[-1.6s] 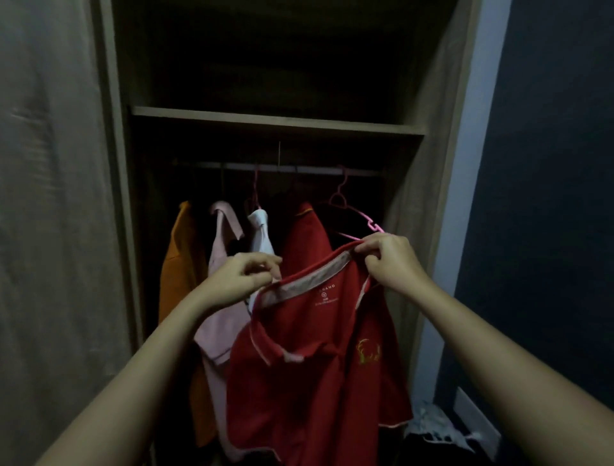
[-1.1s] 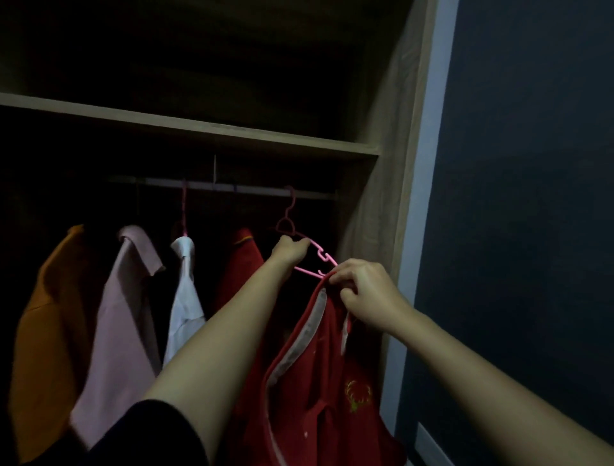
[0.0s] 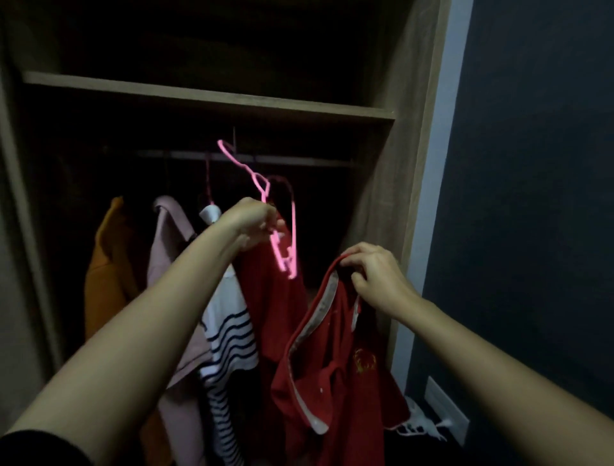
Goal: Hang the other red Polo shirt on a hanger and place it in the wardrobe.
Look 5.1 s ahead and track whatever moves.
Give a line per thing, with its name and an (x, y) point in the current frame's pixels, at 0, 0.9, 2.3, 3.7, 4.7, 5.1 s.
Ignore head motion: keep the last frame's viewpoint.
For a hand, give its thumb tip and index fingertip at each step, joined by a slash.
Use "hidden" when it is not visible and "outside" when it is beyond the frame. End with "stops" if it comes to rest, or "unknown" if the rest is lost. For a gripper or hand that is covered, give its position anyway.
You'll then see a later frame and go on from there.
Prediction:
red polo shirt with white trim: (338, 384) outside outside outside outside outside
pink plastic hanger: (271, 211) (109, 420) (236, 353) (118, 337) (221, 261) (115, 292)
left hand: (263, 224)/(272, 214) (49, 433)/(69, 434) outside/(11, 425) outside outside outside
right hand: (359, 274)/(338, 265) (236, 357)/(216, 322) (247, 339)/(274, 336) (236, 318)/(235, 299) (289, 267)/(299, 251) (215, 277)/(227, 254)

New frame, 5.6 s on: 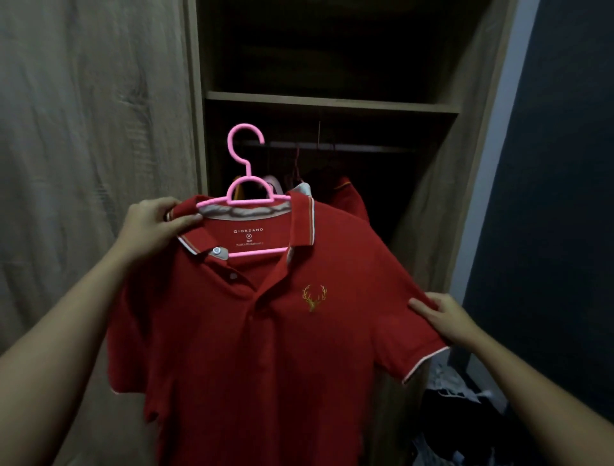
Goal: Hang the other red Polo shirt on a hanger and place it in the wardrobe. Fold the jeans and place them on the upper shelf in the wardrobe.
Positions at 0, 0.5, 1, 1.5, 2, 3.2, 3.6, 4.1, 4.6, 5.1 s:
red polo shirt with white trim: (264, 336) (291, 350) (366, 343) (410, 278) (398, 249) stops
pink plastic hanger: (249, 205) (317, 230) (381, 232) (407, 197) (388, 173) (379, 169) stops
left hand: (200, 218)/(188, 222) (272, 241)/(252, 243) (368, 243)/(359, 252) (373, 205)/(371, 190) (357, 205)/(350, 181) (339, 211)/(328, 196) (235, 349)/(223, 331) outside outside outside
right hand: (408, 300)/(411, 312) (349, 242)/(352, 239) (351, 220)/(363, 230) (400, 205)/(396, 202) (386, 179)/(389, 177) (362, 181)/(359, 169) (272, 293)/(265, 281) outside outside outside

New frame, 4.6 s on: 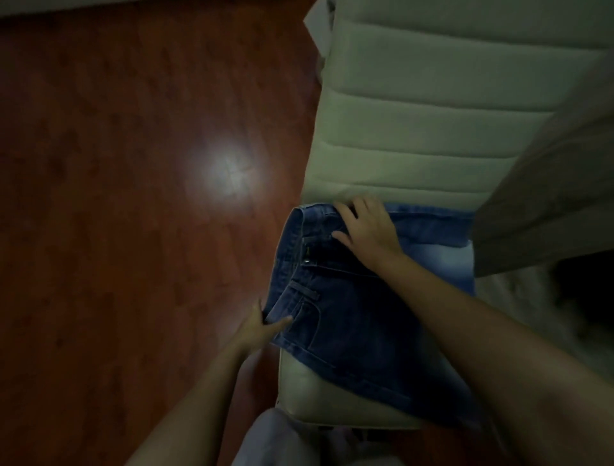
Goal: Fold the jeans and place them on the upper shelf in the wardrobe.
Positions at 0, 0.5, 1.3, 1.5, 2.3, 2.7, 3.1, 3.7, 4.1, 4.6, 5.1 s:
blue jeans: (369, 307) (428, 306) hidden hidden hidden hidden hidden hidden hidden hidden hidden
left hand: (291, 318)/(268, 298) (374, 342)/(374, 326) unknown
right hand: (339, 232)/(347, 213) (503, 177)/(511, 198) unknown

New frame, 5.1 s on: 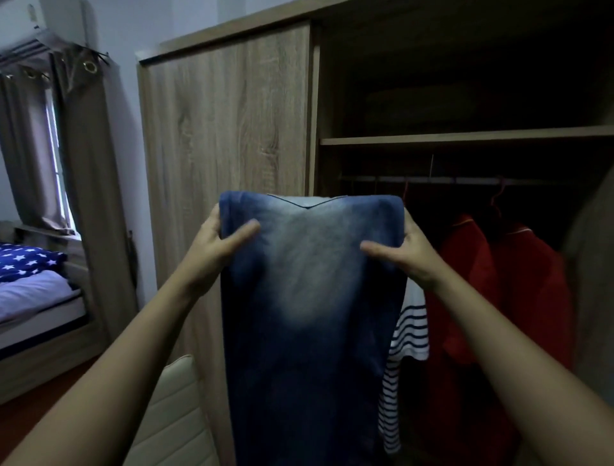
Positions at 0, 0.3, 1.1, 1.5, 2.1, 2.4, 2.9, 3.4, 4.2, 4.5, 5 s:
blue jeans: (309, 322) (310, 319) (276, 324) (276, 363) (279, 350) (296, 340) (283, 323) (294, 333) (298, 347) (296, 396) (298, 348)
left hand: (259, 223)/(260, 213) (261, 226)/(251, 190) (221, 203)/(215, 206) (234, 268)/(225, 258) (223, 292)/(221, 229) (230, 279)/(223, 233) (226, 229)/(227, 220) (227, 226)/(233, 237) (210, 241)/(229, 257) (227, 301)/(233, 301) (225, 258)/(220, 231)
right hand: (360, 242)/(368, 206) (374, 233)/(378, 188) (331, 254)/(331, 249) (331, 274)/(329, 267) (342, 253)/(327, 253) (357, 225)/(339, 238) (358, 239)/(405, 201) (360, 222)/(348, 233) (360, 259)/(350, 265) (348, 293)/(339, 295) (362, 284)/(363, 237)

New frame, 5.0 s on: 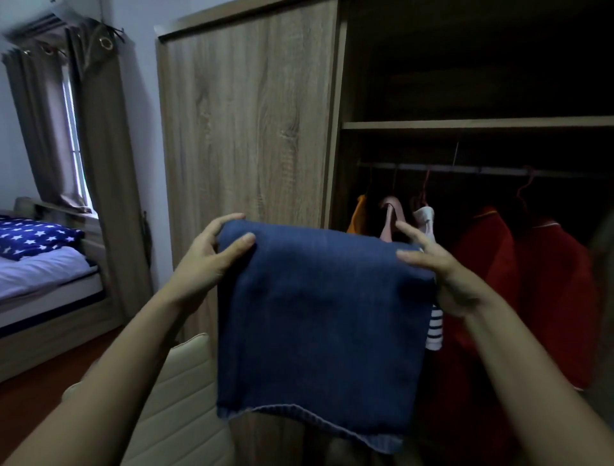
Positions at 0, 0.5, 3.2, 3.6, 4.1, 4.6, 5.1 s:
blue jeans: (321, 331) (315, 288) (515, 70) (522, 110) (520, 110) (523, 110) (543, 85)
left hand: (250, 240)/(246, 213) (242, 248)/(241, 221) (452, 75)/(430, 35) (469, 94)/(455, 84) (483, 115)/(493, 89) (478, 136)/(510, 93) (481, 99)/(486, 73)
right hand: (390, 271)/(389, 224) (383, 244)/(393, 213) (573, 69)/outside (581, 87)/(613, 86) (548, 120)/(546, 84) (554, 136)/(553, 82) (602, 85)/(598, 49)

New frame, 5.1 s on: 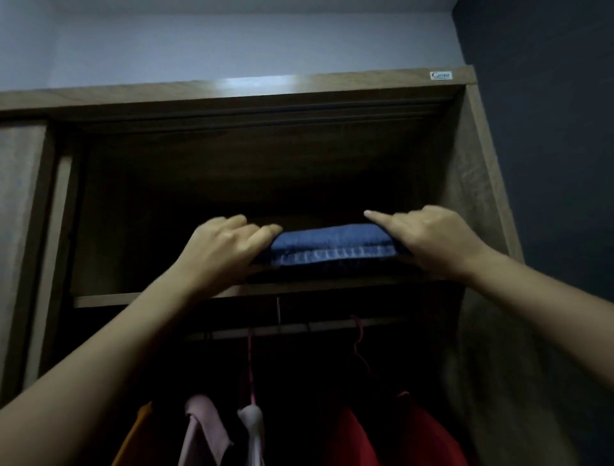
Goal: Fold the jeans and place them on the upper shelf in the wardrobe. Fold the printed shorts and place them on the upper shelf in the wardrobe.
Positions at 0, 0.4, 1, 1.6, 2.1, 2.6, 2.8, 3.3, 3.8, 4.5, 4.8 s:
blue jeans: (331, 247) (345, 246) (364, 262) (366, 261) (376, 267) (376, 267) hidden hidden hidden hidden hidden
left hand: (271, 260)/(272, 228) (300, 264)/(307, 232) (327, 272)/(335, 241) (321, 286)/(330, 257) (290, 266)/(287, 231) outside/(165, 460) outside unknown
right hand: (386, 244)/(368, 209) (394, 240)/(371, 213) (437, 273)/(385, 234) (393, 291)/(386, 243) (378, 277)/(388, 223) outside/(235, 427) outside unknown

